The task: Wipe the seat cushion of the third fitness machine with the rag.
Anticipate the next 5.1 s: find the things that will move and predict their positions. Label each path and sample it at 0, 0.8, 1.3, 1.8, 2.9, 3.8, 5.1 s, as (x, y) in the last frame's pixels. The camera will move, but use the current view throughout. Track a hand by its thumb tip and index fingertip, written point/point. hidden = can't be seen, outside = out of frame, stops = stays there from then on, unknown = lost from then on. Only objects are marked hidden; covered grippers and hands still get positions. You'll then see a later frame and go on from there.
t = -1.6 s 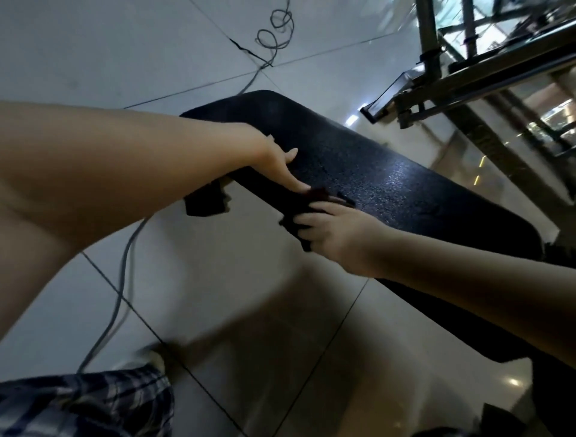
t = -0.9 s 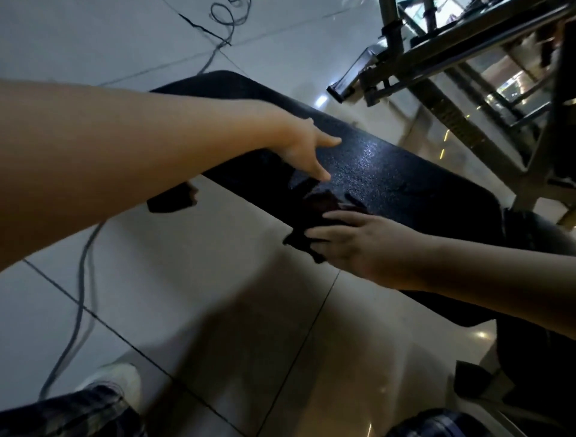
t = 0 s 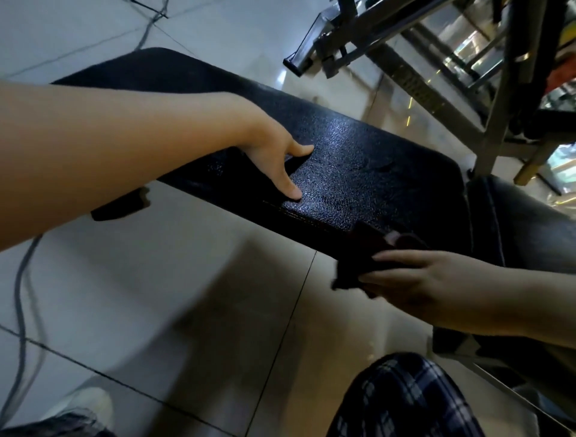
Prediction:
dark brown rag: (369, 257) (410, 286) (412, 201) (396, 140) (377, 190) (343, 195) (233, 94)
left hand: (299, 195)/(312, 139) (303, 197)/(316, 138) (295, 196)/(323, 133) (342, 214)/(363, 149) (333, 197)/(310, 125) (262, 166)/(258, 105) (213, 144)/(197, 89)
right hand: (390, 285)/(392, 292) (437, 275)/(402, 272) (407, 250)/(393, 209) (393, 147)/(388, 130) (387, 208)/(368, 184) (356, 215)/(332, 191) (236, 100)/(224, 86)

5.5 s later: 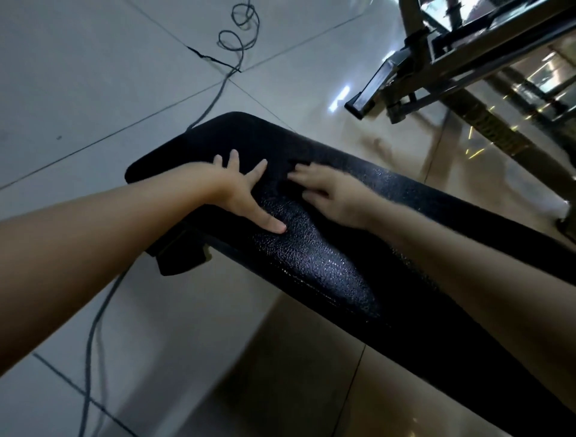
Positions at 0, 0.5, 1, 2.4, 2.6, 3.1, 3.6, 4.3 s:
dark brown rag: (297, 183) (310, 207) (274, 139) (260, 184) (213, 139) (235, 176) (160, 150) (265, 195)
left hand: (286, 232)/(267, 160) (283, 236)/(262, 162) (282, 238)/(254, 160) (238, 218)/(175, 153) (240, 217)/(178, 154) (228, 223)/(168, 156) (224, 225)/(127, 178) (214, 229)/(141, 172)
right hand: (305, 195)/(290, 174) (307, 227)/(287, 206) (264, 147)/(254, 131) (263, 201)/(238, 189) (211, 151)/(193, 136) (236, 201)/(209, 184) (155, 159)/(137, 149) (270, 213)/(238, 205)

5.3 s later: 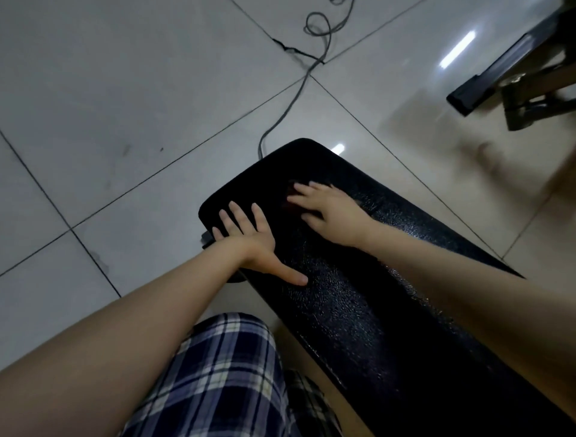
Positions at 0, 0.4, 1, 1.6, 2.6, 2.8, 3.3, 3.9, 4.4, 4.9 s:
dark brown rag: (304, 198) (305, 176) (321, 178) (398, 301) (447, 310) (399, 215) (506, 379) (483, 315) (490, 316) outside
left hand: (304, 285)/(252, 205) (307, 285)/(255, 204) (308, 287)/(254, 204) (309, 285)/(258, 206) (311, 284)/(259, 203) (315, 284)/(260, 204) (413, 414)/(384, 272) (410, 404)/(383, 270) (409, 403)/(383, 270) (425, 420)/(387, 275)
right hand: (303, 214)/(287, 193) (293, 190)/(280, 169) (309, 190)/(298, 169) (396, 332)/(367, 298) (435, 339)/(409, 297) (372, 225)/(364, 200) (498, 413)/(468, 358) (461, 344)/(448, 298) (475, 335)/(458, 291) outside

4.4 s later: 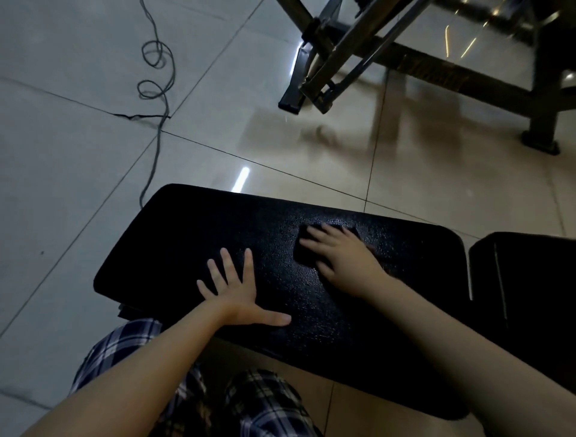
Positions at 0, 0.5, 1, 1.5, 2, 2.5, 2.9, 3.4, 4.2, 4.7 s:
dark brown rag: (320, 242) (374, 326) (368, 232) (425, 277) (448, 359) (568, 329) (530, 240) (548, 254) outside (573, 404)
left hand: (292, 325)/(247, 250) (295, 327)/(252, 252) (293, 323)/(250, 255) (403, 377)/(393, 270) (413, 370)/(402, 267) (470, 393)/(481, 282) (469, 394)/(485, 286) (466, 391)/(483, 286) (472, 399)/(482, 288) (478, 404)/(494, 287)
right hand: (316, 259)/(300, 238) (372, 364)/(350, 331) (356, 249)/(348, 223) (427, 300)/(409, 271) (446, 394)/(429, 347) (550, 343)/(537, 300) (518, 264)/(508, 233) (540, 275)/(531, 243) outside outside/(532, 400)

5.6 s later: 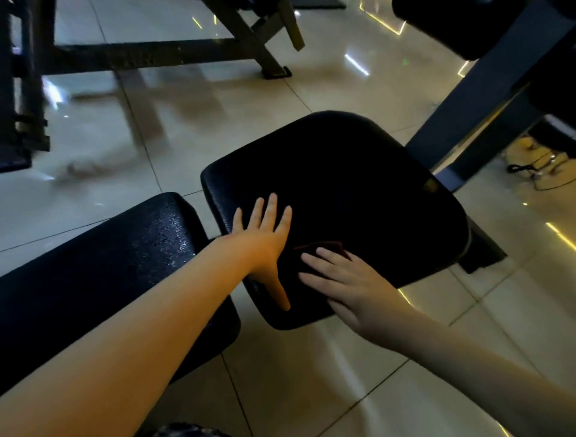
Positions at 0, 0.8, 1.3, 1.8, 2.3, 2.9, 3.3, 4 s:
dark brown rag: (322, 259) (334, 201) (311, 163) (361, 120) (319, 176) (323, 146) (374, 132) (344, 133)
left hand: (288, 304)/(289, 203) (291, 306)/(286, 201) (296, 309)/(286, 201) (298, 305)/(289, 200) (299, 305)/(288, 200) (301, 303)/(288, 198) (298, 302)/(287, 201) (297, 301)/(286, 199)
right hand: (328, 297)/(305, 275) (339, 223)/(324, 201) (303, 174)/(295, 157) (351, 130)/(345, 127) (330, 194)/(307, 178) (311, 155)/(301, 139) (365, 140)/(355, 127) (340, 143)/(329, 129)

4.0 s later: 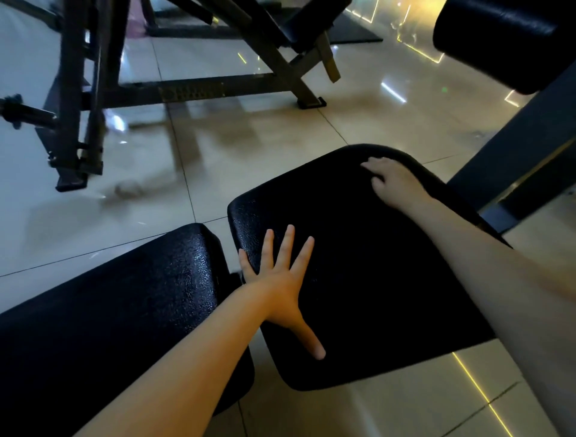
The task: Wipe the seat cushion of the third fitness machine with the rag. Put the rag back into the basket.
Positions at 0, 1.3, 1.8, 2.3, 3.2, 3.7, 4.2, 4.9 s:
dark brown rag: (380, 168) (390, 285) (388, 282) (385, 279) (376, 242) (96, 283) hidden hidden
left hand: (318, 356)/(313, 238) (320, 346)/(310, 235) (322, 347)/(311, 234) (318, 323)/(308, 243) unknown
right hand: (374, 178)/(363, 163) (406, 322)/(372, 292) unknown

